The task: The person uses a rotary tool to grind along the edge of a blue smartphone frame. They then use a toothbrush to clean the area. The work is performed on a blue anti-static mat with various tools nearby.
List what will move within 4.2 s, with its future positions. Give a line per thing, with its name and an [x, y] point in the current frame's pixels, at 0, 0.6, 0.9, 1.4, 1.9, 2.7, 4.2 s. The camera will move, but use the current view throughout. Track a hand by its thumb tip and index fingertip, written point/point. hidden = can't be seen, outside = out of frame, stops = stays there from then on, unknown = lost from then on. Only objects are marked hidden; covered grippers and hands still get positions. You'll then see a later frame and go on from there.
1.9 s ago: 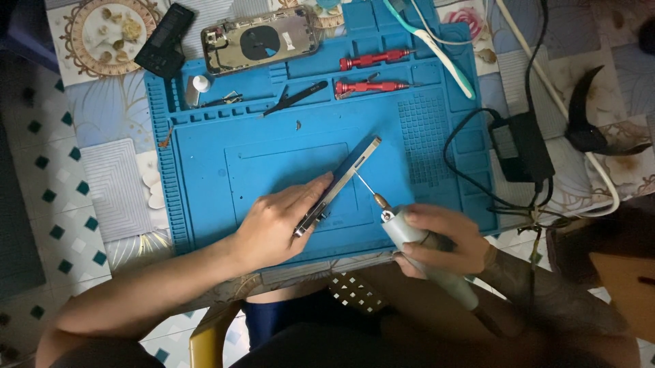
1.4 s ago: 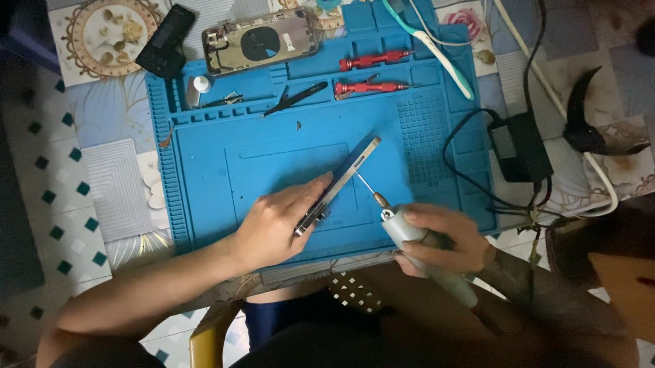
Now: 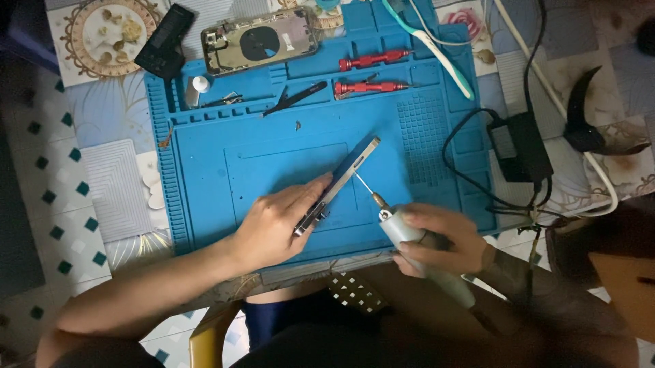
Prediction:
blue smartphone frame: [337, 186] [333, 184] [327, 173] [330, 177] [335, 179] stops
grey rotary tool: [419, 251] [414, 246] [410, 240] [407, 242] [413, 245] [410, 251] [417, 252]
left hand: [320, 209]/[330, 182] [315, 211]/[326, 182] [308, 200]/[322, 178] [311, 201]/[324, 175] [316, 207]/[330, 176] [322, 218]/[330, 171] [324, 219]/[331, 172]
right hand: [404, 255]/[403, 223] [395, 257]/[397, 247] [385, 242]/[390, 235] [383, 247]/[383, 240] [397, 251]/[394, 239] [401, 263]/[399, 213] [411, 264]/[406, 215]

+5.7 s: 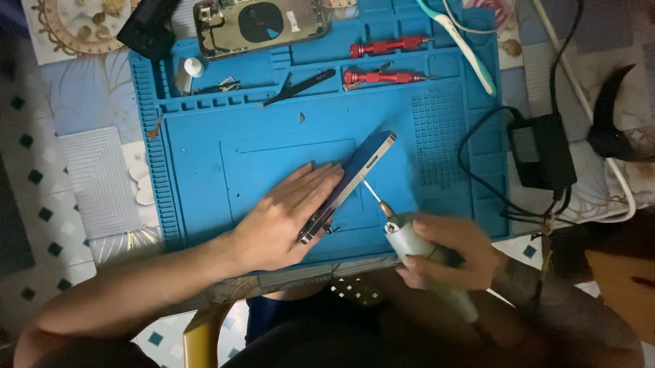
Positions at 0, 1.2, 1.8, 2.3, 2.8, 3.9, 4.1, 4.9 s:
right hand: [413, 275]/[417, 230] [413, 270]/[411, 224] [416, 267]/[417, 222] [415, 266]/[418, 225] [413, 270]/[413, 231] [412, 268]/[415, 227] [406, 270]/[410, 250] [410, 267]/[409, 225]

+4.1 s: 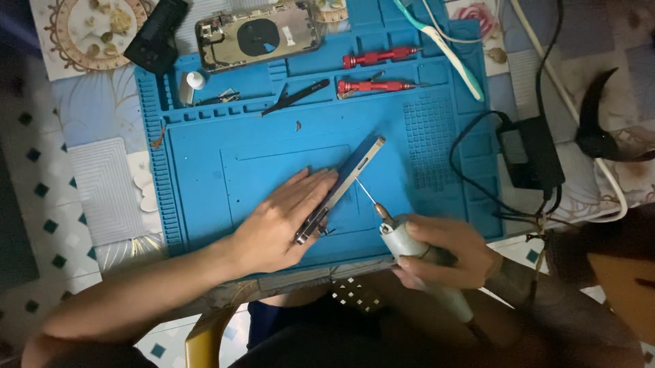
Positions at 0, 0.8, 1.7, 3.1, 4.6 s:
right hand: [402, 271]/[404, 250] [405, 267]/[402, 226] [396, 261]/[397, 255] [398, 263]/[399, 255] [399, 260]/[398, 242]

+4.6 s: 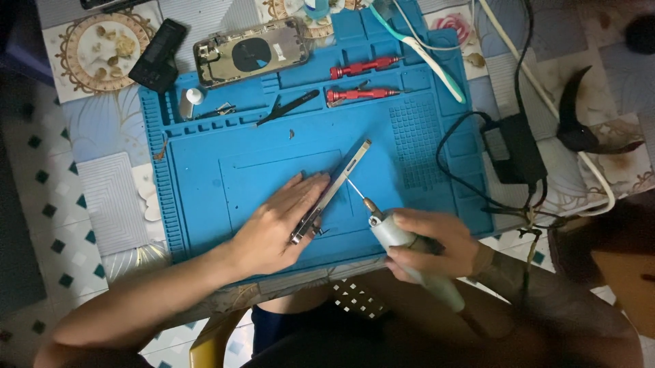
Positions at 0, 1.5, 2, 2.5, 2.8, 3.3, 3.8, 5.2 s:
right hand: [393, 258]/[389, 239] [385, 260]/[387, 256] [387, 262]/[389, 261] [388, 258]/[387, 255] [388, 266]/[387, 261] [384, 260]/[384, 260] [383, 260]/[383, 258] [392, 264]/[393, 261]

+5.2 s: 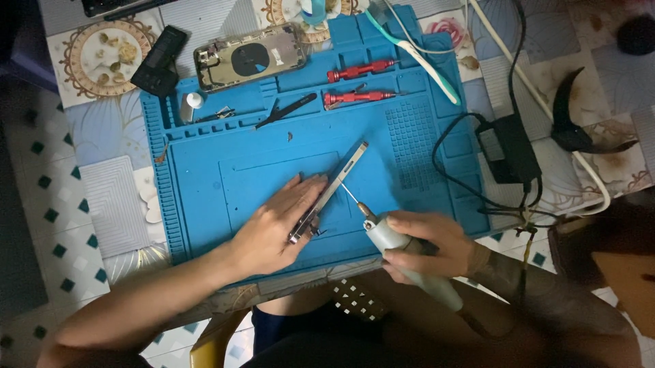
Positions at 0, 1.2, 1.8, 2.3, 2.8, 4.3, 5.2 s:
grey rotary tool: [407, 257] [415, 262] [411, 260] [409, 262] [451, 233] [383, 160] [383, 160]
small blue liquid bottle: [313, 10] [313, 10] [313, 10] [313, 10] [313, 10] outside [380, 192]
left hand: [314, 223]/[324, 182] [315, 219]/[325, 186] [314, 219]/[323, 187] [314, 217]/[322, 188] [310, 217]/[319, 185] [305, 206]/[320, 177] [302, 210]/[317, 186]
right hand: [390, 263]/[391, 260] [399, 266]/[394, 227] [397, 270]/[390, 259] [399, 267]/[393, 231] [439, 228]/[434, 193] [310, 12]/outside [376, 199]/[372, 167]

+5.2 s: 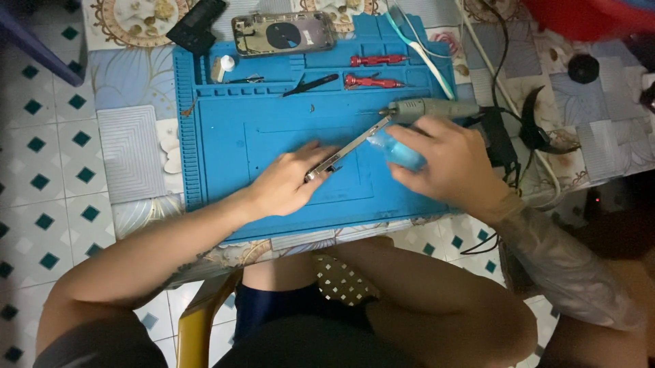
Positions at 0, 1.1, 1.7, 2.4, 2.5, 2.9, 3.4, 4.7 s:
green and white toothbrush: [422, 53] hidden hidden [411, 144] [413, 157] [397, 167] [398, 175] [403, 156]
right hand: [392, 163]/[392, 134] outside [502, 68]/[499, 47] [420, 152]/[410, 126] [420, 165]/[410, 136] [402, 174]/[385, 145] [405, 169]/[389, 140] [399, 163]/[392, 137]

